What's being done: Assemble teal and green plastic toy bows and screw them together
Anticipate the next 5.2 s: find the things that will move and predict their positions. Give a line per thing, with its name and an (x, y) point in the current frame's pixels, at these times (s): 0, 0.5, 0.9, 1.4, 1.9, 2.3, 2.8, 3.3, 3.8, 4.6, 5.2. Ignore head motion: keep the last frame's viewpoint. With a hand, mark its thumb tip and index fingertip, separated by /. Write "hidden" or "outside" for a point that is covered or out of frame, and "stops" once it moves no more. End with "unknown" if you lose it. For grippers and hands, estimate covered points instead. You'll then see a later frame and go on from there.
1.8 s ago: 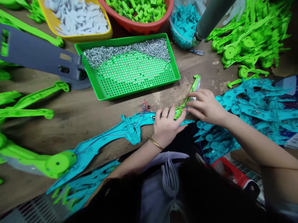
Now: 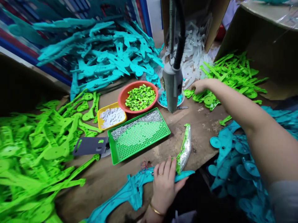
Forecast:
teal bow body with wires: (135, 189) (135, 192) (137, 189) (137, 184) (135, 191) stops
green bow limb, disc-ended cover half: hidden hidden hidden (219, 73) (213, 96) (204, 138) (188, 164) (183, 151) (180, 152) stops
left hand: (186, 175)/(176, 160) (185, 175)/(176, 160) (185, 175)/(177, 160) (185, 175)/(176, 160) (187, 176)/(177, 157) (195, 173)/(199, 165) (185, 183)/(192, 173) (172, 184)/(165, 171) (175, 184)/(169, 169) stops
right hand: (193, 94)/(191, 90) (197, 94)/(193, 95) (211, 95)/(206, 90) (210, 75)/(214, 71) unknown

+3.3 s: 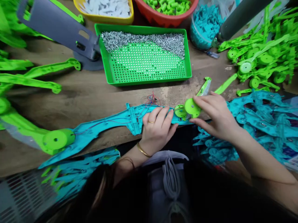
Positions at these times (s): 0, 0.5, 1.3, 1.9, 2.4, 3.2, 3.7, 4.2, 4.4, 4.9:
clear plastic blade insert: (205, 90) (205, 90) (205, 90) (205, 90) (205, 90) (199, 106) (210, 102) hidden hidden hidden
green bow limb, hollow half: (200, 93) (200, 93) (200, 93) (200, 93) (200, 93) (198, 98) (208, 97) (212, 97) (208, 99) (207, 99)
green bow limb, disc-ended cover half: (213, 95) (199, 99) (196, 99) (196, 100) (196, 98) (199, 98) (209, 96) (213, 97) (209, 99) (208, 98)
left hand: (177, 125)/(173, 112) (179, 126)/(174, 113) (180, 127)/(173, 112) (178, 126)/(173, 112) (190, 130)/(189, 114) (185, 126)/(191, 115) (198, 116)/(196, 106) (209, 109)/(201, 112) (209, 109)/(203, 111) (206, 111)/(198, 110)
right hand: (193, 121)/(192, 98) (184, 121)/(181, 102) (183, 123)/(179, 104) (183, 124)/(181, 105) (184, 122)/(182, 99) (206, 80)/(207, 78) (219, 79)/(221, 75) (207, 93)/(208, 95) (216, 84)/(211, 88) (204, 94)/(207, 91)

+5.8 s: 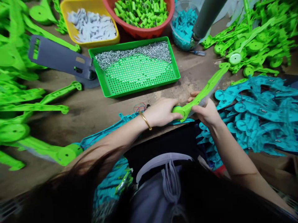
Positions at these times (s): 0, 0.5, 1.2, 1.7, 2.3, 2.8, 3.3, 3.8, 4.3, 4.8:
teal bow body with wires: (125, 121) (125, 121) (125, 121) (125, 121) (114, 134) (126, 125) (133, 123) stops
clear plastic blade insert: (205, 100) (210, 99) (208, 108) (191, 104) stops
green bow limb, hollow half: (201, 96) (207, 94) (207, 99) (189, 100) stops
green bow limb, disc-ended cover half: (201, 95) (206, 93) (206, 97) (189, 100) stops
left hand: (182, 117)/(177, 111) (184, 118)/(179, 114) (188, 122)/(179, 118) (164, 123)/(165, 118) (141, 117)/(140, 109) (136, 125)/(138, 119) (136, 129)/(141, 123) (139, 129)/(142, 124) stops
right hand: (189, 109)/(190, 99) (183, 120)/(183, 109) (236, 61)/(218, 71) (200, 78)/(199, 78) (147, 111)/(144, 110) (139, 123)/(136, 122) (137, 116)/(136, 118) (139, 118)/(138, 115) (139, 119)/(138, 118) (142, 119)/(140, 118)

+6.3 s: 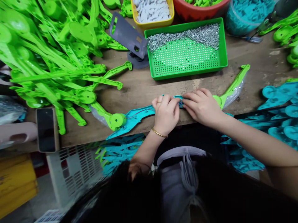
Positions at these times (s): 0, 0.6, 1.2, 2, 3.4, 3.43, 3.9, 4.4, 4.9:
teal bow body with wires: (170, 103) (170, 103) (169, 104) (169, 104) (171, 106) (171, 106) (171, 107) (164, 107) (163, 107)
left hand: (179, 103)/(181, 101) (179, 105)/(180, 103) (180, 104)/(181, 103) (189, 109)/(188, 106) (185, 100)/(188, 100) (185, 100)/(188, 101) (184, 103)/(186, 104) (176, 105)/(176, 105) (179, 107)/(177, 104)
right hand: (185, 106)/(181, 102) (185, 102)/(183, 101) (192, 107)/(191, 103) (200, 107)/(201, 106) (196, 112)/(197, 108) (195, 114)/(197, 108) (193, 115)/(195, 104) (184, 102)/(182, 103) (181, 100)/(181, 102)

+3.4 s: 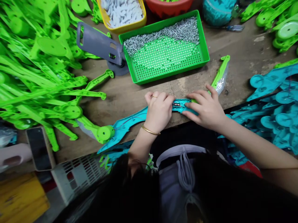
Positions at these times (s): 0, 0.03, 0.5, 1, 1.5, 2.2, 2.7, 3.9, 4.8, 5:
teal bow body with wires: (158, 109) (159, 109) (159, 110) (151, 112) (151, 112) (150, 112) (151, 109) (152, 110) stops
left hand: (172, 101)/(175, 101) (171, 101)/(175, 101) (171, 104)/(174, 105) (163, 108)/(164, 107) (166, 109)/(165, 106) (164, 111)/(164, 107) (166, 110)/(164, 106) (163, 111)/(166, 106) (169, 112)/(171, 108) (170, 112)/(171, 108)
right hand: (184, 112)/(186, 107) (183, 114)/(186, 107) (181, 115)/(183, 104) (170, 104)/(169, 105) (168, 102)/(168, 104) (168, 107)/(169, 104) (168, 105)/(168, 105) (172, 106)/(167, 105) (179, 110)/(177, 110) (178, 109)/(178, 109)

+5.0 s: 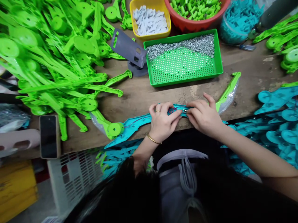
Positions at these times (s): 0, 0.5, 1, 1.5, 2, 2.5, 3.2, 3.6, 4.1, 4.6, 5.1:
left hand: (180, 116)/(181, 112) (179, 115)/(182, 111) (178, 117)/(180, 110) (172, 121)/(172, 115) (172, 120)/(170, 117) (177, 121)/(173, 113) (178, 118)/(175, 111) (173, 123)/(174, 113) (174, 123)/(172, 115) stops
right hand: (188, 114)/(188, 114) (187, 116)/(187, 113) (191, 124)/(189, 114) (176, 117)/(175, 110) (174, 117)/(170, 112) (180, 111)/(178, 108) (179, 106)/(179, 107) (189, 103)/(185, 103) (194, 113)/(192, 111) (173, 111)/(169, 110) (170, 109)/(171, 105)

